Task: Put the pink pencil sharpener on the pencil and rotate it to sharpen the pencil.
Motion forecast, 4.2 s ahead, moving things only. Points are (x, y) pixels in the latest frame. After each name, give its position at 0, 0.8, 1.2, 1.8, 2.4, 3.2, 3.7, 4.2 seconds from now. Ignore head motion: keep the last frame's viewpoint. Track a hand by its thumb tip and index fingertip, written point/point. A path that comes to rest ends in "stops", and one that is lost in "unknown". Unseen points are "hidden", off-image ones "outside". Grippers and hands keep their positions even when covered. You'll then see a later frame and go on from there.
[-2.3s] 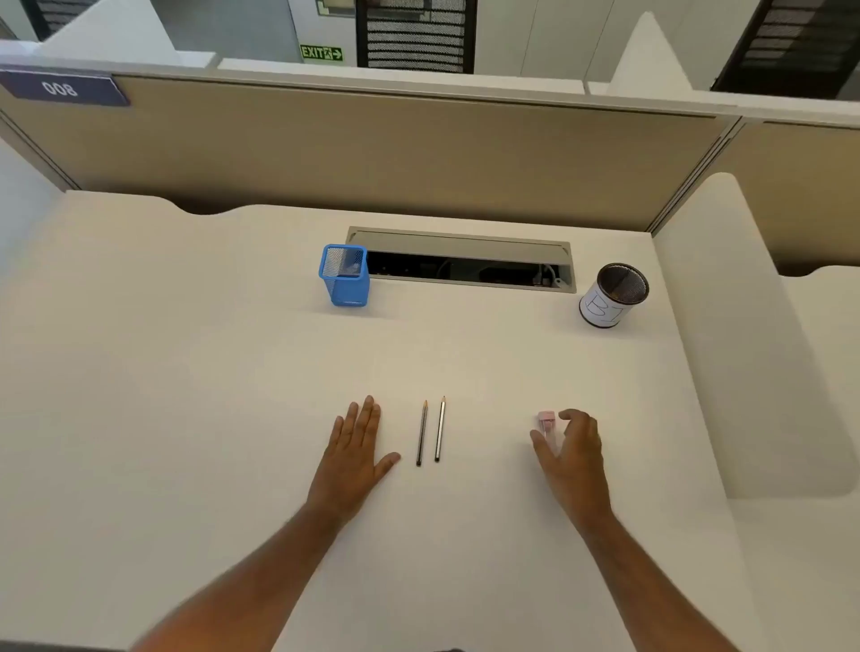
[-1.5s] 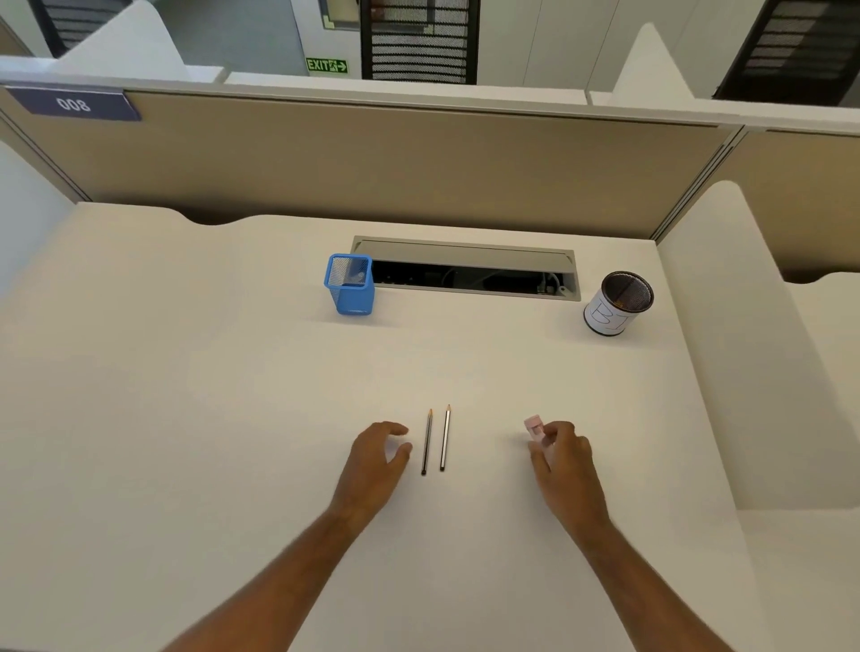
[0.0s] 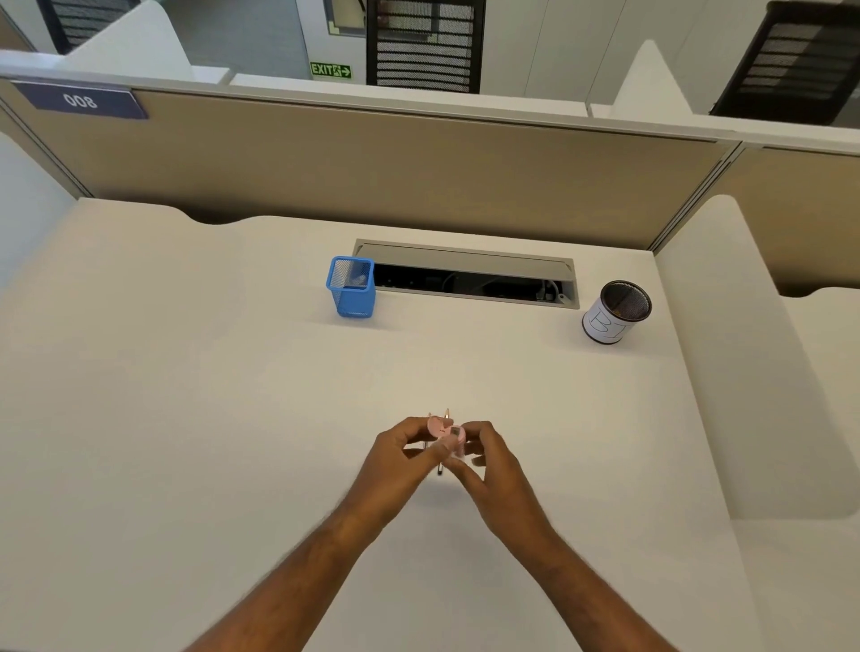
pink pencil sharpener with clear body: (449, 436) (404, 432) (397, 430) (402, 422) (412, 426) stops
black and silver striped pencil: hidden (444, 443) (449, 439) (467, 427) (462, 426) (461, 428) (465, 429) (465, 423)
left hand: (452, 429)/(451, 418) (421, 434)/(416, 420) (404, 434)/(404, 412) (402, 427)/(397, 410) (413, 432)/(410, 414) (411, 433)/(411, 412) (414, 434)/(417, 413) (410, 429)/(411, 408)
right hand: (445, 456)/(451, 438) (444, 447)/(460, 459) (446, 444)/(461, 454) (479, 432)/(477, 436) (476, 429)/(472, 426) (480, 422)/(477, 435) (486, 417)/(482, 447) (482, 425)/(480, 425)

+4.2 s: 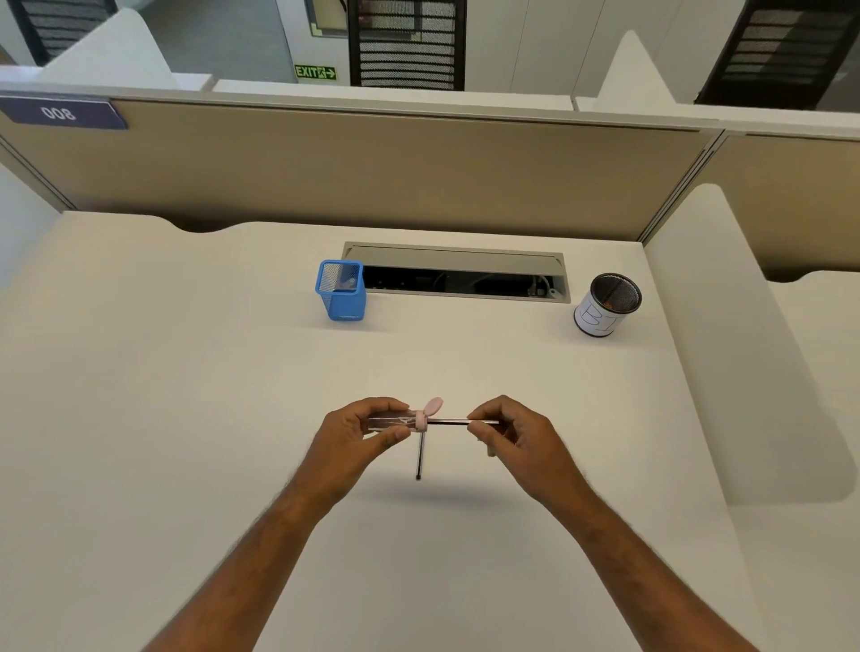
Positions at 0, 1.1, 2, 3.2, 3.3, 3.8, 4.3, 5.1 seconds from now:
right hand: (474, 424)/(472, 423) (479, 424)/(474, 430) (486, 429)/(477, 423) (488, 413)/(484, 444) (488, 414)/(476, 431) (486, 433)/(481, 431) (481, 432)/(474, 419) (489, 417)/(479, 442)

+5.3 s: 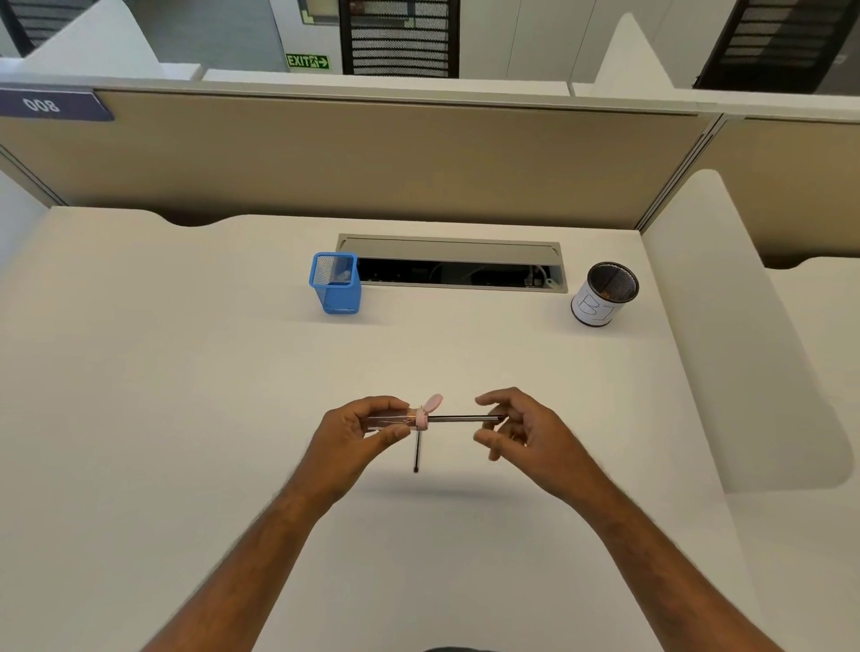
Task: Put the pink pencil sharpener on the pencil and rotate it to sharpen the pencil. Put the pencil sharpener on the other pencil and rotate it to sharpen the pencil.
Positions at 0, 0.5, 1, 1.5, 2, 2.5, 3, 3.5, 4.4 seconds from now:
pink pencil sharpener with clear body: (407, 419) (411, 417) (409, 416) (410, 433) (394, 419) (394, 424) (399, 430) (397, 432) (384, 432)
black and silver striped pencil: (460, 418) (461, 423) (460, 418) (464, 441) (479, 446) (477, 433) stops
black and silver striped pencil: (418, 442) (418, 442) (418, 442) (418, 442) (418, 442) (418, 442) (418, 442) (418, 442) (413, 423)
left hand: (404, 429)/(404, 408) (408, 424)/(411, 405) (406, 423)/(407, 403) (405, 442)/(410, 421) (388, 433)/(390, 406) (392, 439)/(387, 419) (400, 443)/(392, 425) (396, 442)/(390, 428) (385, 444)/(379, 428)
right hand: (479, 430)/(477, 407) (489, 409)/(497, 449) (480, 426)/(478, 417) (479, 427)/(490, 465) (493, 438)/(497, 475) (487, 451)/(489, 463) (479, 439)/(493, 451) (473, 439)/(491, 445) (411, 445)/(428, 444)

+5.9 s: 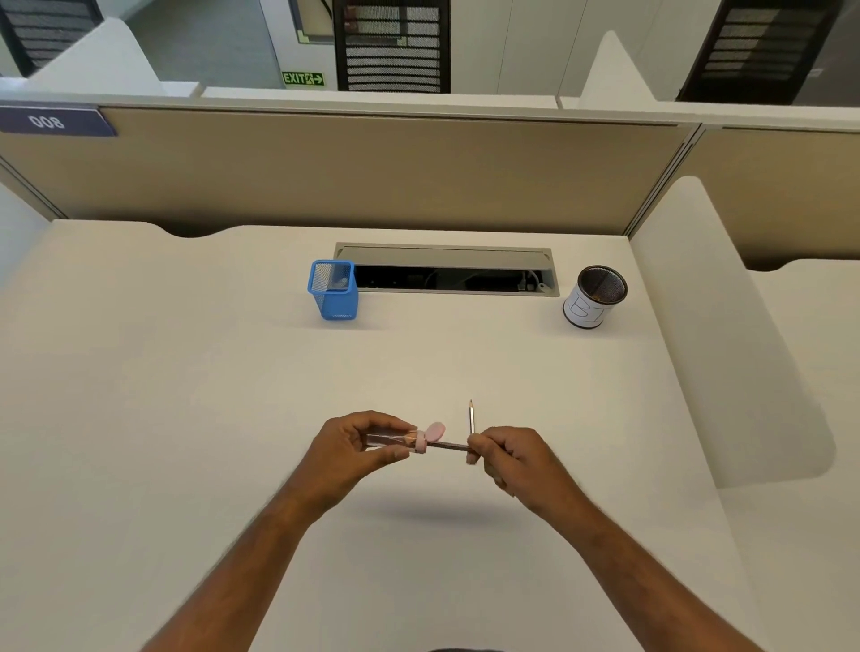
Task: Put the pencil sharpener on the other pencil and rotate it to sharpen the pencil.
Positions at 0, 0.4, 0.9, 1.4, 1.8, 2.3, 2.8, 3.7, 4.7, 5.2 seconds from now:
black and silver striped pencil: (456, 446) (452, 433) (460, 439) (462, 428) (461, 439) (460, 430) (465, 438) (462, 440) (462, 435) (463, 430)
right hand: (475, 435)/(471, 463) (474, 438)/(469, 441) (484, 427)/(479, 458) (491, 433)/(488, 427) (490, 428)/(486, 457) (488, 440)/(485, 429) (494, 427)/(489, 459) (488, 430)/(484, 460) (486, 423)/(484, 458) (486, 438)/(481, 437)

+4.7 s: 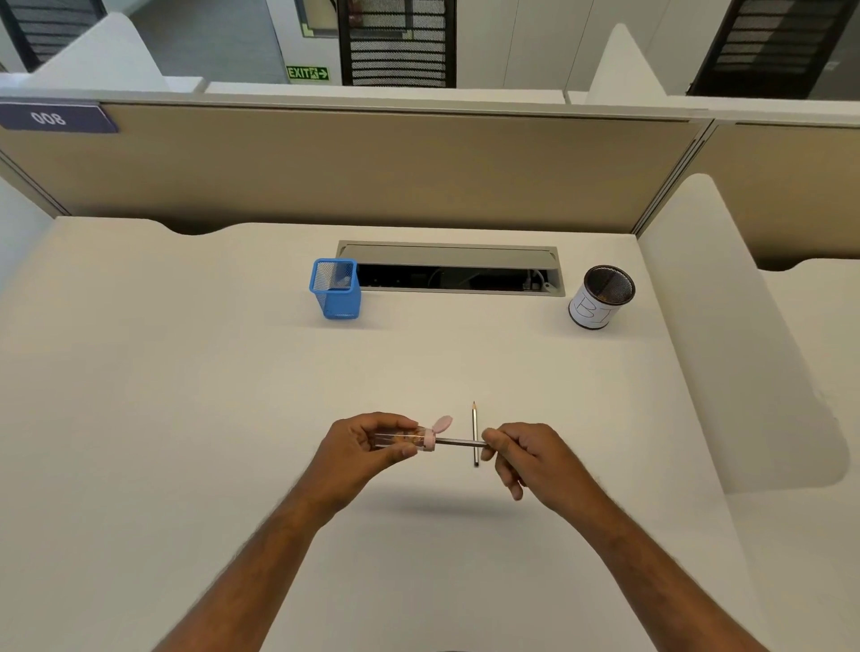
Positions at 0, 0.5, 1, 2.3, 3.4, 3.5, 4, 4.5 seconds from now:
pink pencil sharpener with clear body: (415, 440) (416, 436) (415, 442) (417, 440) (407, 439) (397, 432) (388, 435) (398, 437)
black and silver striped pencil: (464, 442) (464, 438) (464, 443) (464, 441) (470, 446) (481, 444) (495, 430) (498, 430)
left hand: (411, 448)/(414, 428) (412, 444)/(414, 424) (411, 453)/(414, 432) (413, 448)/(417, 428) (403, 449)/(408, 428) (393, 443)/(397, 421) (385, 446)/(381, 427) (396, 451)/(391, 434)
right hand: (488, 427)/(486, 462) (488, 443)/(483, 442) (485, 439)/(475, 436) (492, 431)/(488, 455) (496, 435)/(498, 474) (502, 435)/(499, 472) (504, 446)/(504, 463) (497, 441)/(512, 452)

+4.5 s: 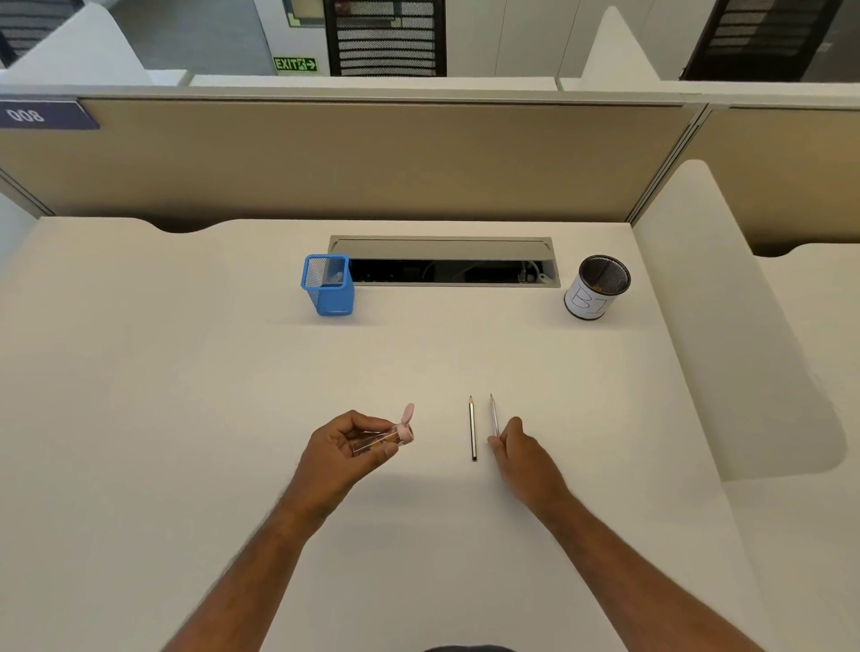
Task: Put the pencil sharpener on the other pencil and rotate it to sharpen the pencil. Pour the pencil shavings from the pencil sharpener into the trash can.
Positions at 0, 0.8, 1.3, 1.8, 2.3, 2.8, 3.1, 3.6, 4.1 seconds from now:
pink pencil sharpener with clear body: (394, 434) (401, 441) (429, 444) (431, 435) (446, 421) (520, 376) (570, 322) (612, 268) (617, 255)
left hand: (392, 448)/(387, 431) (403, 450)/(397, 438) (432, 448)/(423, 442) (433, 438)/(425, 435) (438, 424)/(437, 426) (501, 371)/(500, 362) (559, 337)/(575, 304) (612, 272)/(616, 263) (617, 259)/(619, 250)
right hand: (495, 435)/(510, 446) (477, 437)/(492, 440) (435, 454)/(445, 412) (442, 442)/(446, 427) (451, 426)/(458, 404) (520, 367)/(512, 363) (574, 321)/(558, 323) (623, 270)/(612, 274) (632, 260)/(621, 263)

